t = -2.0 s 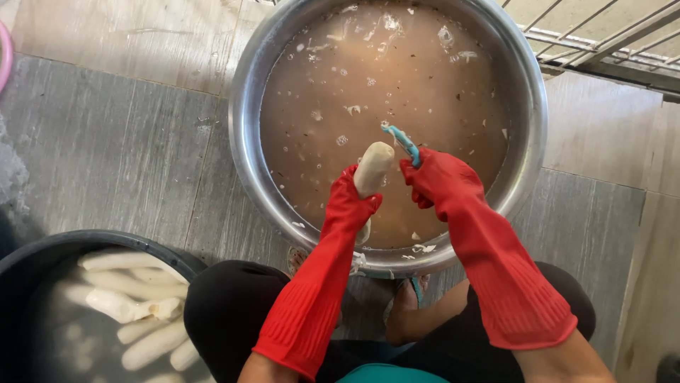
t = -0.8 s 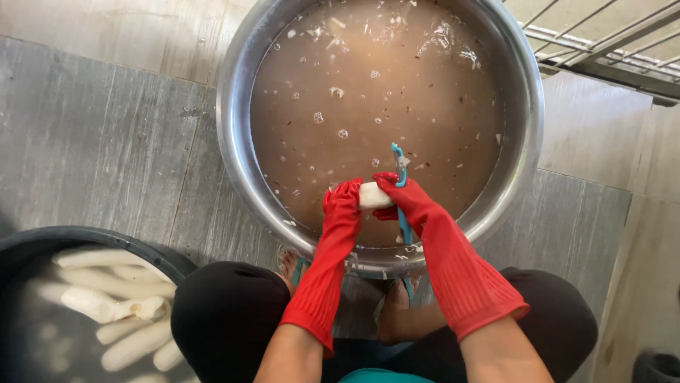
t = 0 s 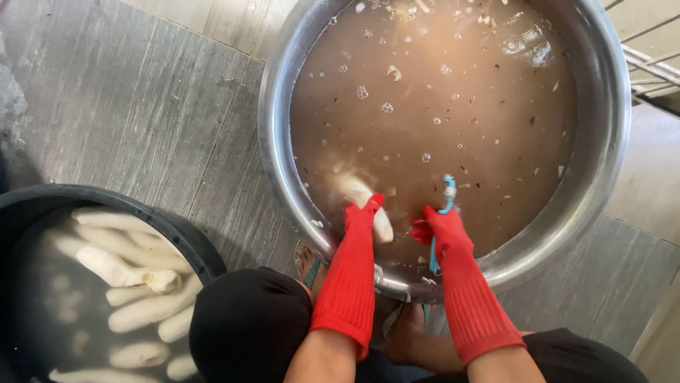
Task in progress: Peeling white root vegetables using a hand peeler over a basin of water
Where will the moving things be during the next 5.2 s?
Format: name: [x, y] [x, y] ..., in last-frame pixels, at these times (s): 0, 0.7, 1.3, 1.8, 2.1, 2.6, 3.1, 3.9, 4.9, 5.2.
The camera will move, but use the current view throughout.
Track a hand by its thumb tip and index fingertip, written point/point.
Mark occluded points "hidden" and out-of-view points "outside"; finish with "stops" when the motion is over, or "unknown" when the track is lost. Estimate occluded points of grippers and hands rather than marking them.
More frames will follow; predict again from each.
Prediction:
white root vegetable: [367, 205] [410, 216] [415, 233] [411, 227] [415, 233] [401, 217] [403, 201] [406, 209] [421, 220] [418, 217]
blue hand peeler: [444, 216] [426, 216] [442, 202] [434, 207] [458, 197] [442, 215] [432, 213] [417, 227] [474, 189] [444, 203]
left hand: [381, 198]/[349, 206] [436, 224]/[411, 217] [400, 267]/[395, 237] [397, 265]/[383, 240] [404, 273]/[393, 240] [412, 246]/[402, 222] [417, 241]/[404, 198] [404, 258]/[395, 222] [446, 245]/[423, 212] [446, 230]/[436, 213]
right hand: [422, 206]/[426, 205] [417, 227]/[425, 223] [441, 216]/[446, 206] [437, 214]/[439, 213] [441, 209]/[442, 209] [432, 229]/[435, 228] [436, 243]/[432, 235] [417, 250]/[418, 259] [464, 205]/[459, 210] [448, 239]/[438, 228]

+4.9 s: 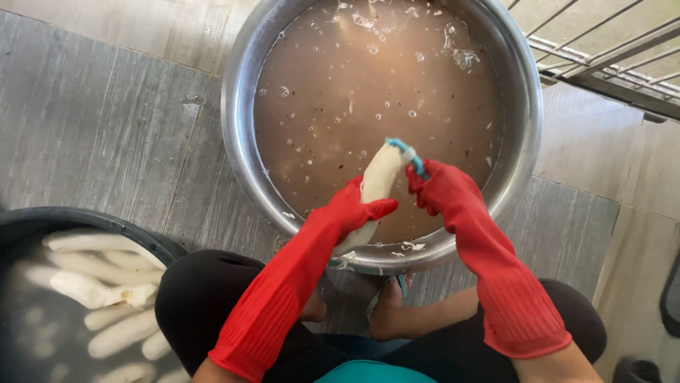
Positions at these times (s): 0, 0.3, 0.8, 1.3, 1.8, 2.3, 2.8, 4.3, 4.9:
white root vegetable: [374, 195] [369, 190] [373, 196] [368, 195] [351, 180] [369, 183] [380, 198] [369, 200] [368, 191]
blue hand peeler: [416, 163] [395, 180] [408, 166] [433, 160] [386, 183] [384, 187] [436, 170] [393, 179] [423, 160]
left hand: [396, 210]/[377, 190] [393, 195]/[385, 185] [395, 195]/[387, 193] [388, 204]/[375, 191] [357, 210]/[335, 187] [358, 200]/[342, 183] [391, 222]/[378, 200] [381, 180]/[372, 180] [387, 173]/[377, 178]
right hand: [410, 178]/[408, 184] [403, 211]/[393, 203] [411, 197]/[400, 192] [422, 171]/[418, 181] [365, 182]/[364, 173] [379, 204]/[379, 196] [420, 176]/[415, 176] [389, 198]/[393, 207] [406, 173]/[412, 194]

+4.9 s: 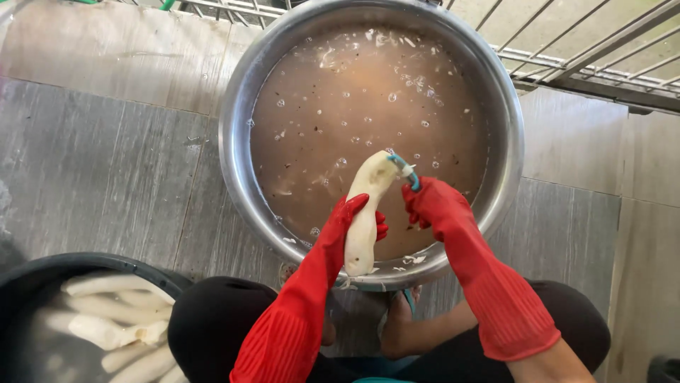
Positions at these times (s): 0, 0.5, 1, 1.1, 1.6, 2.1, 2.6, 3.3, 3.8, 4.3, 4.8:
white root vegetable: [362, 212] [362, 209] [370, 206] [374, 207] [375, 215] [379, 218] [375, 215] [373, 221] [340, 220] [351, 207] [358, 216]
blue hand peeler: [411, 177] [405, 192] [410, 166] [413, 166] [410, 174] [420, 175] [411, 176] [418, 187] [427, 197] [408, 181] [397, 195]
left hand: [378, 193]/[370, 198] [375, 200]/[355, 185] [386, 204]/[364, 184] [394, 210]/[370, 184] [398, 223]/[369, 191] [398, 223]/[370, 190] [395, 223]/[376, 194] [389, 231]/[368, 203] [356, 212]/[335, 209] [367, 210]/[346, 203] [372, 225]/[367, 209]
right hand: [397, 191]/[405, 210] [406, 233]/[410, 241] [397, 184]/[400, 195] [404, 188]/[406, 200] [404, 196]/[408, 210] [402, 200]/[407, 209] [398, 210]/[402, 213] [414, 198]/[418, 205] [410, 199]/[415, 199] [391, 167]/[391, 161] [376, 185]/[375, 184]

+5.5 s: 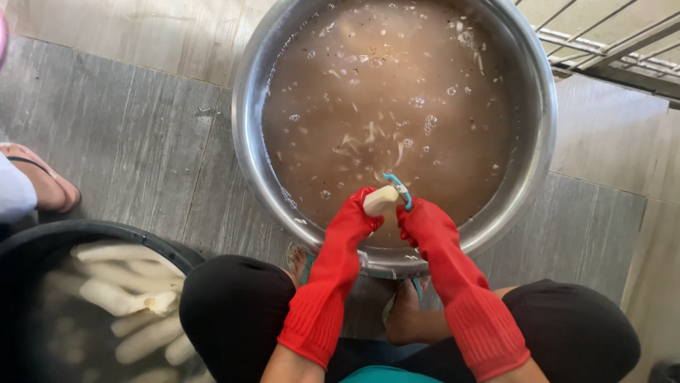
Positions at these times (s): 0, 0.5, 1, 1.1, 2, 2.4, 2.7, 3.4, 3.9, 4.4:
white root vegetable: [375, 204] [377, 200] [377, 201] [378, 203] [380, 207] [387, 207] [391, 208] [381, 226] [365, 231] [358, 197]
blue hand peeler: [406, 198] [403, 197] [409, 198] [404, 201] [414, 202] [409, 206] [417, 203] [408, 223] [396, 235] [429, 195]
left hand: [377, 222]/[381, 197] [378, 218]/[383, 196] [377, 219]/[380, 195] [376, 219]/[381, 194] [377, 216]/[383, 199] [386, 207]/[388, 192] [382, 218]/[390, 201] [376, 228]/[374, 209] [371, 207]/[347, 215] [357, 183]/[362, 188]
right hand: [397, 215]/[401, 226] [398, 233]/[396, 226] [399, 217]/[400, 231] [399, 224]/[396, 231] [403, 217]/[403, 232] [412, 226]/[417, 234] [408, 225]/[409, 238] [385, 211]/[382, 215] [370, 231]/[373, 227] [407, 220]/[435, 202]

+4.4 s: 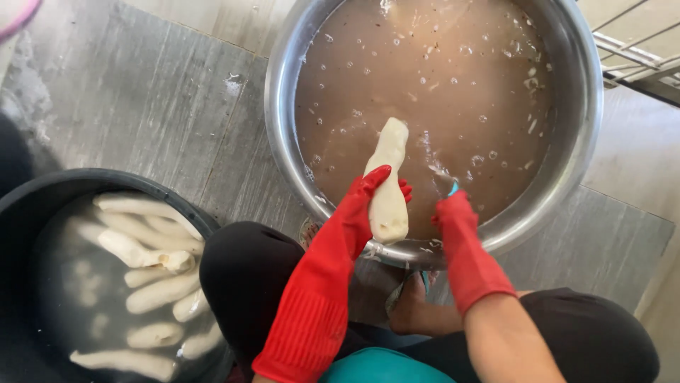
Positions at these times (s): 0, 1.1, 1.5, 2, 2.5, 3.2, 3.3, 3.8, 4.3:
white root vegetable: [387, 181] [403, 159] [400, 172] [414, 179] [415, 180] [383, 191] [371, 194] [395, 175] [417, 178]
blue hand peeler: [453, 190] [421, 182] [429, 173] [439, 162] [443, 163] [475, 174] [460, 184] [438, 163] [477, 165]
left hand: [389, 166]/[391, 173] [372, 185]/[379, 191] [397, 167]/[404, 177] [408, 161]/[420, 184] [413, 166]/[415, 175] [400, 188]/[370, 175] [386, 193]/[359, 183] [397, 201]/[378, 180] [419, 204]/[402, 175]
right hand: [426, 213]/[457, 199] [426, 197]/[433, 199] [440, 176]/[447, 183] [450, 169]/[453, 176] [452, 176]/[450, 177] [449, 200]/[459, 201] [437, 204]/[453, 201] [430, 176]/[429, 170] [461, 148]/[453, 149]

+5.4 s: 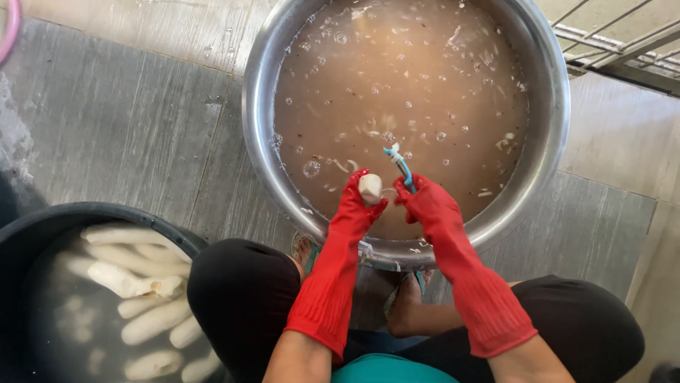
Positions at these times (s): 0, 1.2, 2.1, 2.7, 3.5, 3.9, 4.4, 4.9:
white root vegetable: [369, 191] [383, 208] [348, 176] [384, 181] [383, 195] [394, 197] [393, 196] [385, 188]
blue hand peeler: [407, 176] [414, 212] [437, 180] [418, 160] [409, 180] [450, 158] [432, 160] [409, 177]
left hand: [388, 203]/[367, 171] [379, 193]/[377, 186] [366, 186]/[335, 175] [397, 203]/[382, 188] [383, 231]/[371, 190] [385, 243]/[381, 185] [386, 226]/[376, 195] [381, 212]/[358, 196]
right hand: [393, 187]/[397, 192] [399, 196]/[399, 203] [425, 192]/[437, 187] [411, 175]/[416, 170] [407, 195]/[412, 196] [436, 167]/[438, 173] [414, 170]/[423, 169] [411, 205]/[416, 198]

